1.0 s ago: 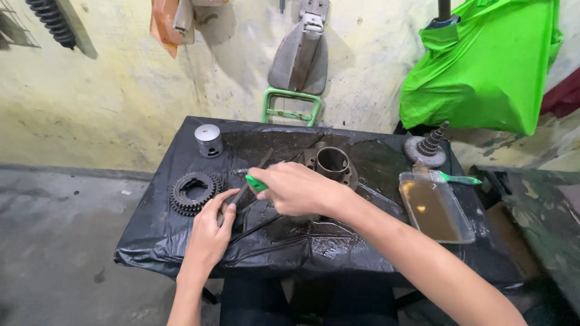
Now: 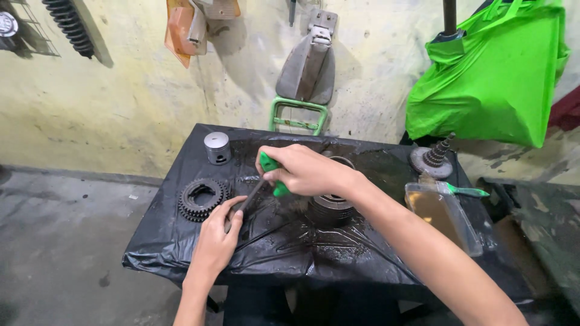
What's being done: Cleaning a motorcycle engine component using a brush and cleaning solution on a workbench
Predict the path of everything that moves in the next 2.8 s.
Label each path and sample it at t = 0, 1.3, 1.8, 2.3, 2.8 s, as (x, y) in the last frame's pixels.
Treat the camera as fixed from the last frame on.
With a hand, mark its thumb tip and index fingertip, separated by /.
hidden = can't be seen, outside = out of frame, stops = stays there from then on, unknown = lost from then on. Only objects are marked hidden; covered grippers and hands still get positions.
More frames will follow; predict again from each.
green-handled paintbrush: (275, 177) (294, 143) (291, 156) (320, 131) (366, 140)
right hand: (267, 178)/(267, 177) (285, 126)/(285, 128) (279, 139)/(279, 141) (327, 107)/(330, 105) (380, 123)/(389, 125)

